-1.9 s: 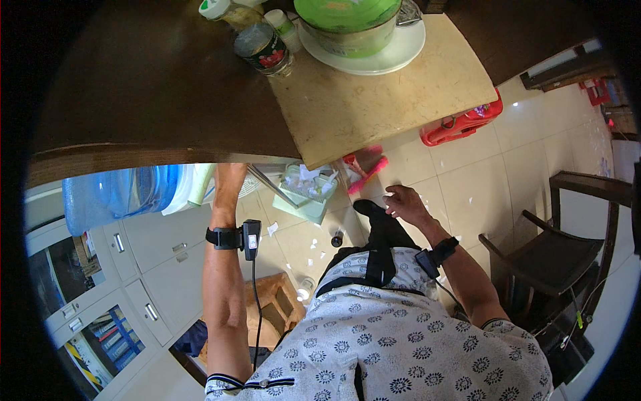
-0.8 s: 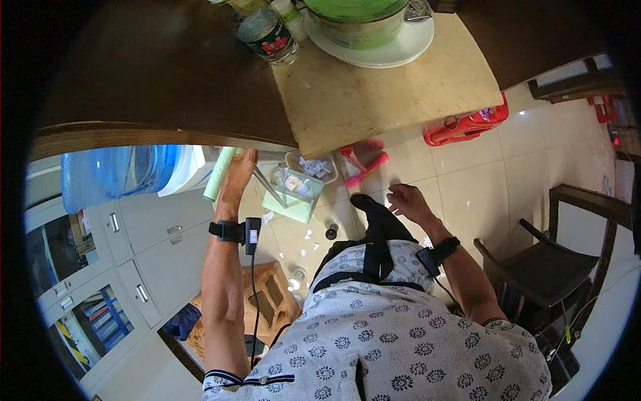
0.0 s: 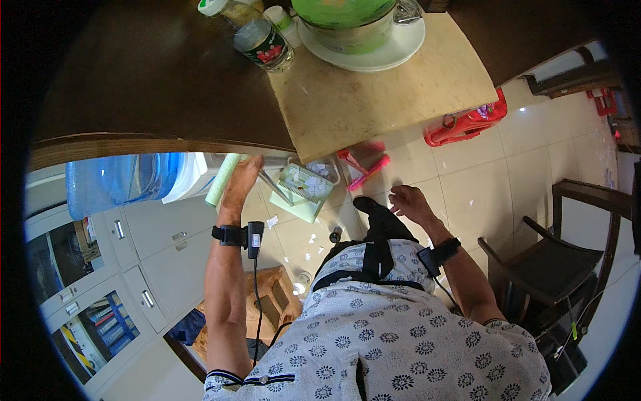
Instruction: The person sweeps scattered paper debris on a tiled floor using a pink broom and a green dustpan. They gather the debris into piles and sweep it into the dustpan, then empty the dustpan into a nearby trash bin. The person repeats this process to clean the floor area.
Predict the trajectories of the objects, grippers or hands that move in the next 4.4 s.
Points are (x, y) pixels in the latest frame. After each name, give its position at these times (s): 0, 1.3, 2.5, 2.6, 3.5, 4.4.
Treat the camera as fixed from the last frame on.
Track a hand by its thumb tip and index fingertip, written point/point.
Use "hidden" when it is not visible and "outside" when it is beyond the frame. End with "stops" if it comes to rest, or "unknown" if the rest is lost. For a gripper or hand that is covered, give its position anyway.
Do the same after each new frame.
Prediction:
green long-handled dustpan: (301, 192) (302, 221) (277, 280) (276, 302) (367, 325) (359, 304)
pink broom: (363, 169) (363, 169) (350, 188) (345, 195) (299, 292) (261, 243)
left hand: (257, 159)/(255, 164) (241, 162)/(240, 180) (244, 354)/(253, 352) (264, 370)/(274, 367) (364, 355)/(369, 351) (435, 354)/(424, 349)
right hand: (391, 197)/(392, 192) (386, 195)/(387, 189) (350, 167)/(354, 173) (350, 185)/(355, 186) (302, 293)/(299, 290) (286, 242)/(282, 236)

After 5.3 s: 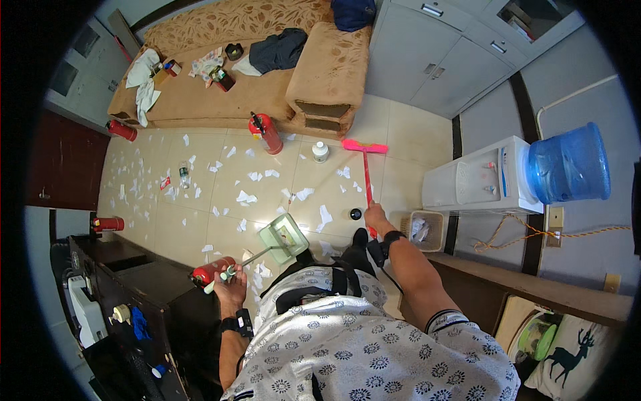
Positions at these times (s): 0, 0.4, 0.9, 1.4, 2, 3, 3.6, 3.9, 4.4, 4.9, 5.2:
green long-handled dustpan: (283, 238) (278, 239) (274, 241) (268, 245) (259, 258) (247, 257) (237, 240) (238, 245) (281, 291) (313, 312) (325, 317)
pink broom: (368, 180) (358, 217) (355, 214) (332, 235) (335, 216) (278, 215) (248, 189) (243, 184) (254, 254) (316, 333) (354, 341)
pile of white paper scraps: (312, 198) (318, 206) (302, 212) (296, 217) (289, 219) stops
left hand: (215, 272)/(227, 268) (211, 272)/(226, 273) (216, 293)/(203, 298) (212, 289)/(218, 294) (226, 284)/(228, 288) (236, 292)/(237, 294) (249, 291)/(245, 294) (276, 311)/(276, 319) (343, 287)/(348, 293) (340, 282)/(345, 290) (340, 279)/(342, 289)
right hand: (368, 210)/(368, 207) (385, 266)/(380, 259) (362, 247)/(360, 242) (363, 274)/(360, 266) (366, 252)/(364, 247) (312, 237)/(308, 232) (301, 170)/(298, 171) (288, 151)/(275, 156) (257, 200)/(253, 214) (296, 298)/(298, 307) (333, 321)/(334, 324)

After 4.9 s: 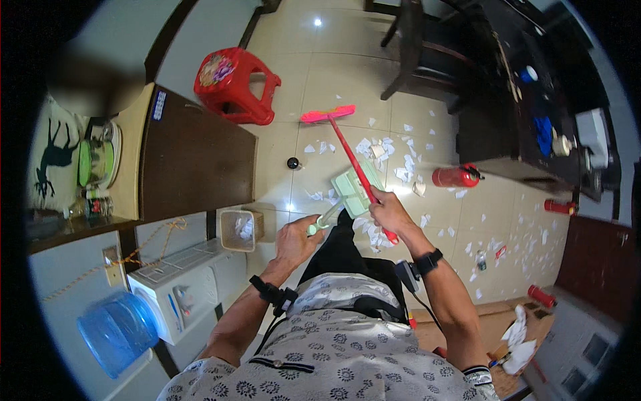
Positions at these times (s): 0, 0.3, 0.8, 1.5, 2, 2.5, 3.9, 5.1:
green long-handled dustpan: (353, 188) (338, 187) (318, 177) (319, 168) (319, 176) (342, 213) (405, 217) (342, 228)
pink broom: (349, 153) (302, 132) (315, 138) (342, 101) (383, 154) (353, 189) (448, 142) (391, 213)
pile of white paper scraps: (373, 233) (373, 233) (373, 233) (373, 233) (376, 159) (385, 169) (385, 169) (380, 218)
left hand: (323, 232)/(317, 217) (324, 243)/(321, 228) (321, 249)/(315, 233) (323, 242)/(318, 225) (321, 252)/(317, 233) (351, 295)/(351, 277) (337, 326)/(328, 314) (289, 241)/(284, 228)
right hand: (372, 205)/(370, 185) (329, 161)/(327, 151) (372, 159)/(359, 149) (379, 122)/(374, 117) (440, 194)/(432, 182) (420, 207)/(408, 197) (448, 173)/(446, 174) (401, 267)/(401, 257)

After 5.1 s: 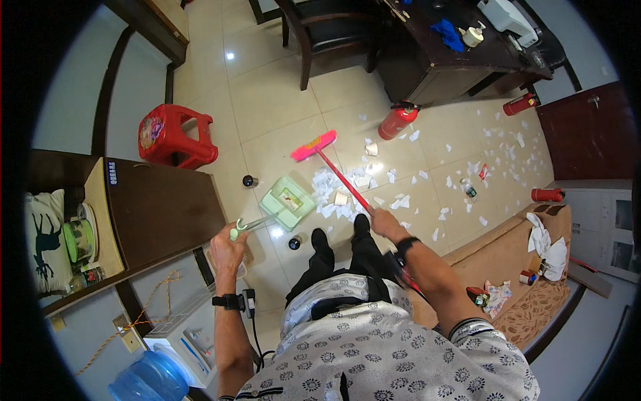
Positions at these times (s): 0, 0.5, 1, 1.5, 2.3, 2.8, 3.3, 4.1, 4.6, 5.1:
green long-handled dustpan: (287, 203) (291, 197) (295, 199) (305, 208) (307, 211) (330, 209) (355, 210) (347, 205) (334, 207) (319, 208)
pink broom: (339, 175) (370, 153) (376, 176) (388, 211) (383, 216) (365, 224) (396, 227) (378, 235) (365, 227) (356, 225)
pile of white paper scraps: (339, 188) (348, 192) (348, 192) (354, 202) (351, 206) (357, 208) (371, 208) (359, 200) (345, 201) (328, 200)
left hand: (245, 233)/(236, 224) (248, 230)/(240, 221) (253, 220)/(250, 209) (269, 216)/(267, 204) (281, 206)/(280, 195) (316, 207)/(315, 196) (327, 211)/(325, 200) (307, 220)/(302, 209) (297, 232)/(295, 220) (301, 245)/(304, 233)
right hand: (374, 220)/(370, 211) (401, 199)/(398, 190) (397, 222)/(394, 214) (409, 276)/(406, 265) (388, 255)/(387, 243) (380, 271)/(375, 261) (410, 287)/(408, 273) (408, 300)/(402, 283) (386, 276)/(385, 262) (396, 284)/(388, 277)

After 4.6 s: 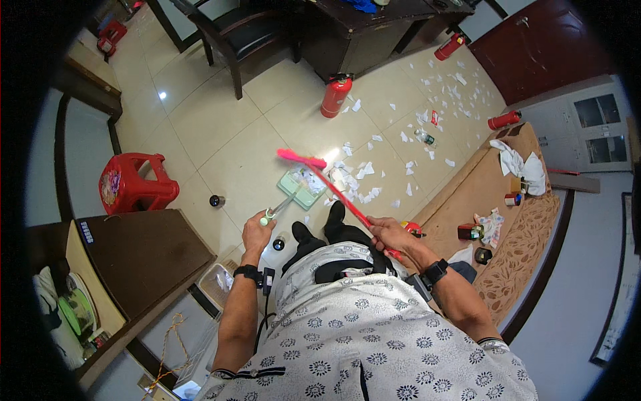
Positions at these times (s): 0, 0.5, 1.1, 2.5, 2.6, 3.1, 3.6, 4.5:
green long-handled dustpan: (301, 186) (288, 192) (280, 193) (189, 313) (177, 315) (168, 307) (173, 298) (177, 302)
pink broom: (335, 191) (327, 191) (330, 175) (246, 161) (234, 161) (212, 162) (207, 159) (200, 164)
pile of white paper scraps: (311, 180) (298, 182) (287, 180) (216, 288) (209, 293) (209, 299) (210, 294) (211, 291)
left hand: (274, 222)/(269, 212) (283, 234)/(282, 222) (291, 233)/(286, 225) outside/(185, 383) outside/(173, 378) (133, 365)/(138, 351) (132, 360)/(134, 347) (135, 368)/(136, 355)
right hand: (373, 230)/(368, 218) (385, 232)/(376, 229) (410, 204)/(397, 194) (280, 128)/(280, 130) (264, 123)/(264, 126) (239, 128)/(238, 132) (236, 125)/(235, 129) (223, 130)/(223, 135)

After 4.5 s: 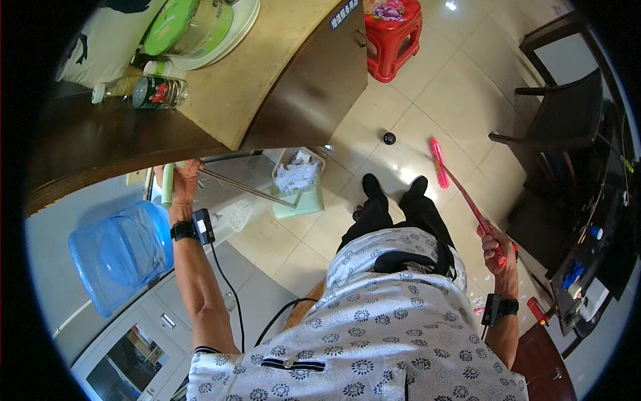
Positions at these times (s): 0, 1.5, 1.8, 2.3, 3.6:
green long-handled dustpan: (297, 194) (288, 203) (287, 208) (289, 210) (526, 207)
pink broom: (460, 187) (455, 184) (454, 184) (458, 188) (538, 224)
left hand: (160, 154)/(180, 146) (156, 145)/(172, 139) (154, 150)/(174, 145) (149, 167)/(165, 162) (504, 224)/(502, 203)
right hand: (495, 230)/(491, 228) (493, 226)/(486, 224) (491, 223)/(487, 223) (489, 221)/(487, 226) (535, 235)/(531, 231)

